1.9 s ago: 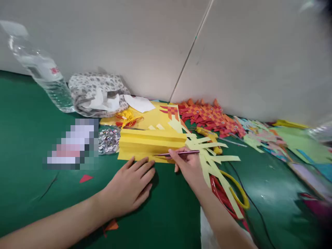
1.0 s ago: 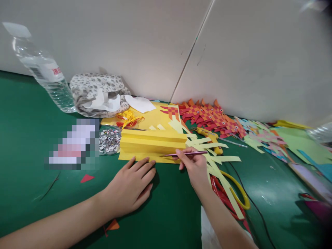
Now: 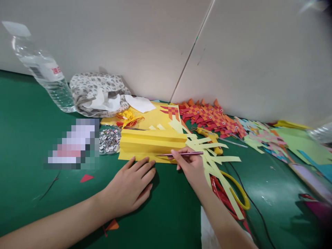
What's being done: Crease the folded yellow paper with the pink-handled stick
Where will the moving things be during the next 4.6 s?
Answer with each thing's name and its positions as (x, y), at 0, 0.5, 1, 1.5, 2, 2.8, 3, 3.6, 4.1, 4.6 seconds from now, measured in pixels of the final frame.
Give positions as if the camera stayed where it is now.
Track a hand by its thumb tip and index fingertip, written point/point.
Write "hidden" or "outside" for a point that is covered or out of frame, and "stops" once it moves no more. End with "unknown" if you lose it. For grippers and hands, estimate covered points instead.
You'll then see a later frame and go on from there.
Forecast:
pink-handled stick: (182, 154) (186, 154) (178, 154) (184, 154) (190, 153) (192, 156) (192, 156) (196, 155) (204, 155) (210, 157)
left hand: (152, 184)/(157, 174) (152, 184)/(157, 174) (151, 184)/(156, 174) (151, 184)/(156, 174) (152, 184)/(156, 174) (171, 190)/(175, 175) stops
right hand: (172, 151)/(176, 156) (175, 150)/(180, 156) (168, 150)/(172, 156) (174, 149)/(178, 156) (181, 148)/(185, 155) (182, 152)/(185, 158) (181, 152)/(185, 157) (187, 150)/(190, 157) (193, 150)/(197, 157) (199, 151)/(203, 158)

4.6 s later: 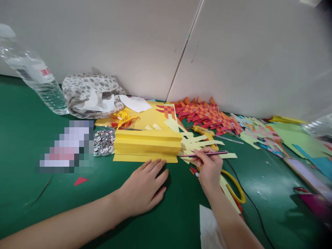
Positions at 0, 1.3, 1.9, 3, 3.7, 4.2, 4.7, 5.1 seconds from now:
pink-handled stick: (205, 154) (192, 154) (201, 154) (192, 154) (199, 154) (204, 154) (192, 155) (191, 154)
right hand: (194, 149)/(198, 156) (181, 150)/(185, 157) (189, 149)/(194, 156) (181, 150)/(185, 157) (187, 149)/(191, 157) (193, 148)/(197, 155) (181, 149)/(185, 157) (180, 149)/(183, 156)

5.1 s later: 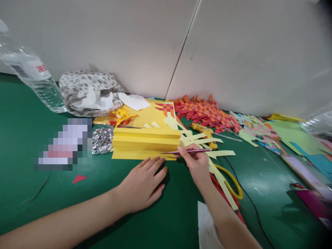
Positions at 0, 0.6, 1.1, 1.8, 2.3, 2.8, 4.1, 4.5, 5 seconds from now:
pink-handled stick: (189, 151) (194, 151) (201, 150) (191, 150) (195, 149) (194, 151) (184, 152) (186, 152) (191, 150)
accordion-folded yellow paper: (146, 143) (146, 143) (147, 142) (148, 139) (148, 139) (150, 137) (148, 129) (151, 133) (150, 132)
narrow yellow paper strip: hidden hidden hidden (144, 157) (143, 158) (154, 146) stops
right hand: (178, 146)/(182, 153) (183, 147)/(188, 154) (189, 146)/(193, 154) (180, 145)/(183, 151) (185, 143)/(187, 148) (184, 146)/(184, 147) (172, 152)/(173, 141) (175, 152)/(174, 143) (177, 153)/(177, 145)

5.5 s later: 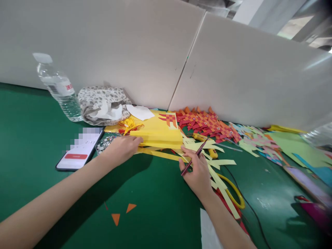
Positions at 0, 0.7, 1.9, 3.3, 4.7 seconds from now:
pink-handled stick: (194, 157) hidden (185, 165) (155, 165) (183, 166)
accordion-folded yellow paper: (156, 140) (172, 151) (154, 152) stops
left hand: (136, 143)/(138, 144) (142, 173)/(148, 174) (130, 168)/(121, 165) (127, 171)/(123, 169) (127, 170)/(123, 169)
right hand: (181, 159)/(181, 154) (203, 154)/(199, 150) (171, 168)/(174, 165) (144, 160)/(151, 167) (174, 163)/(178, 167)

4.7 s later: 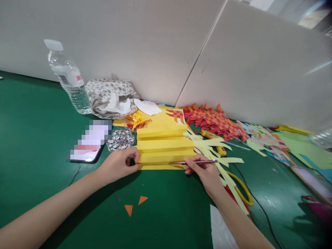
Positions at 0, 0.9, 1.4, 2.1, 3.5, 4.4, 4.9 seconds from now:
pink-handled stick: (195, 163) (197, 169) (168, 163) (164, 163) (184, 159) (178, 159) (182, 159)
right hand: (186, 159)/(189, 163) (185, 161)/(187, 168) (159, 159)/(164, 164) (155, 160)/(159, 166) (175, 155)/(180, 162) (169, 156)/(174, 161) (172, 154)/(178, 160)

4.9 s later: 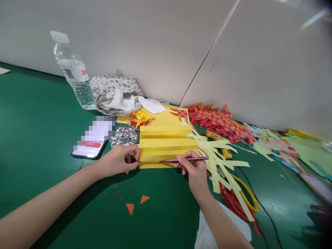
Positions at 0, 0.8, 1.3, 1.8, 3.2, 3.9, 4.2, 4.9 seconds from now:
pink-handled stick: (187, 160) (169, 162) (167, 162) (172, 162) (170, 163) (170, 163) (168, 163) (167, 164)
right hand: (176, 154)/(182, 161) (159, 159)/(163, 164) (157, 159)/(161, 164) (162, 158)/(166, 163) (160, 159)/(163, 165) (160, 158)/(164, 164) (158, 160)/(162, 166) (157, 161)/(161, 165)

